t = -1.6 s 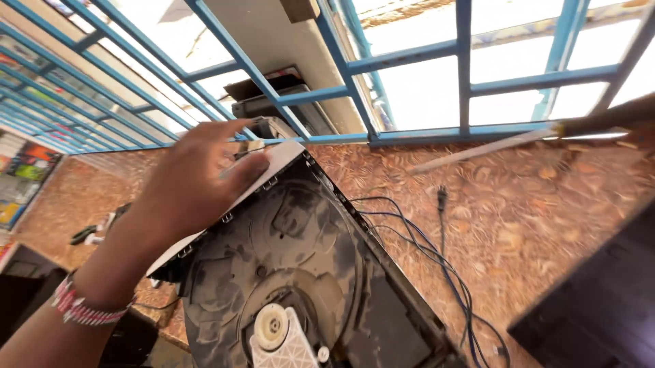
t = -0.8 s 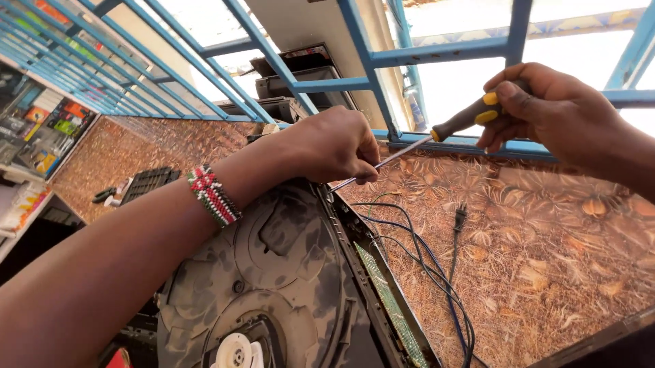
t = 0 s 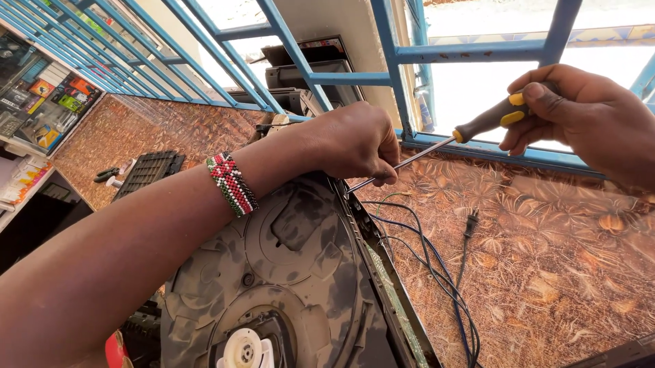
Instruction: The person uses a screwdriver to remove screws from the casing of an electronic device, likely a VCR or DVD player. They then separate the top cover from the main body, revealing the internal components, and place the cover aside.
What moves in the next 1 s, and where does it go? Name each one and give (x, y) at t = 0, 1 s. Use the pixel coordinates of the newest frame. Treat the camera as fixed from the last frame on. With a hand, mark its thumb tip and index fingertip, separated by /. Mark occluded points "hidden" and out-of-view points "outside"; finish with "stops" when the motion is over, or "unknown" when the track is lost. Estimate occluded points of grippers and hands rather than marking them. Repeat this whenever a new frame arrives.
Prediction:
black and yellow screwdriver: (464, 132) (468, 150)
left hand: (395, 183)/(393, 181) (394, 206)/(374, 179)
right hand: (531, 89)/(511, 97) (533, 81)/(507, 124)

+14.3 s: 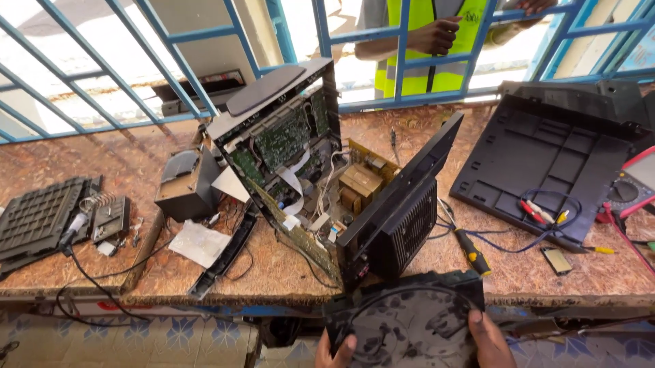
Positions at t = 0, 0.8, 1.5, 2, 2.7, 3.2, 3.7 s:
dusty black disc changer tray assembly: (407, 329) (417, 344) (413, 345) (406, 350) (395, 347) (424, 351) (425, 343)
left hand: (353, 326)/(345, 317) (354, 353)/(352, 329) (340, 337)/(346, 332) (342, 334)/(339, 313) (331, 336)/(332, 313) outside/(350, 346) outside/(369, 355)
right hand: (473, 296)/(465, 303) (480, 315)/(477, 288) (462, 305)/(465, 308) (456, 307)/(453, 295) (447, 310)/(457, 277) (508, 329)/(473, 309) (490, 355)/(477, 298)

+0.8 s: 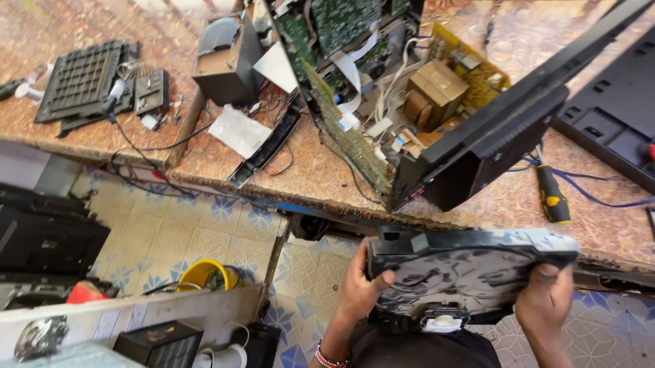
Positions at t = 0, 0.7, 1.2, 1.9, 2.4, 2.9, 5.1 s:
dusty black disc changer tray assembly: (461, 278) (452, 276) (444, 278) (434, 274) (467, 286) (475, 282) (476, 282)
left hand: (392, 273)/(390, 247) (376, 252)/(381, 247) (380, 251)/(377, 228) (368, 250)/(369, 226) (377, 305)/(385, 263) (375, 288)/(404, 275) (371, 280)/(380, 256)
right hand: (550, 267)/(550, 236) (526, 250)/(521, 252) (519, 251)/(513, 236) (510, 254)/(531, 220) (580, 289)/(533, 255) (554, 313)/(555, 249) (577, 274)/(575, 275)

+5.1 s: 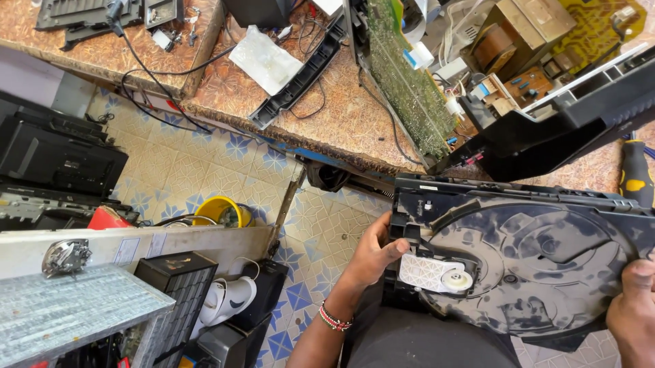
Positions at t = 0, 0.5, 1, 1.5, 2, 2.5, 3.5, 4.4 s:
dusty black disc changer tray assembly: (517, 261) (511, 263) (442, 257) (305, 241) (325, 231) (385, 236) (419, 222) (426, 247)
stereo main body with circuit boards: (496, 66) (496, 66) (496, 66) (495, 54) (503, 16) (516, 17) stops
left hand: (407, 247)/(414, 220) (404, 236)/(409, 208) (326, 252)/(347, 223) (204, 280)/(219, 240) (225, 262)/(250, 233) (274, 231)/(310, 215) (267, 205)/(319, 187) (314, 253)/(317, 221)
right hand: (633, 265)/(628, 265) (630, 262)/(619, 284) (573, 286)/(547, 281) (420, 183)/(555, 176) (457, 137)/(608, 118) (504, 204)/(497, 183) (558, 202)/(532, 223) (526, 227)/(506, 214)

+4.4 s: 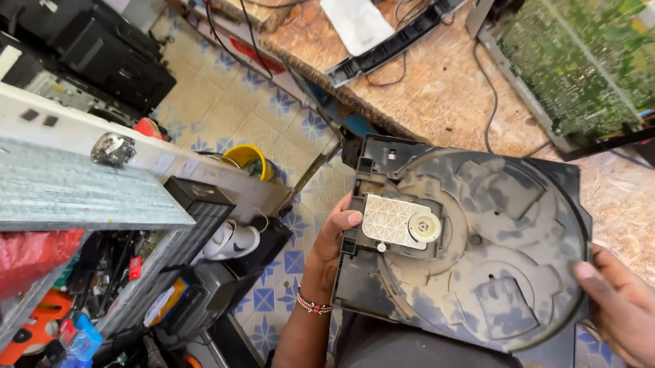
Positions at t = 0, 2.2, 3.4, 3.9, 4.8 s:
dusty black disc changer tray assembly: (466, 245) (446, 244) (450, 242) (444, 262) (402, 280)
left hand: (354, 216)/(358, 190) (349, 212)/(364, 192) (356, 277)/(366, 201) (298, 258)/(342, 204) (289, 250)/(315, 235)

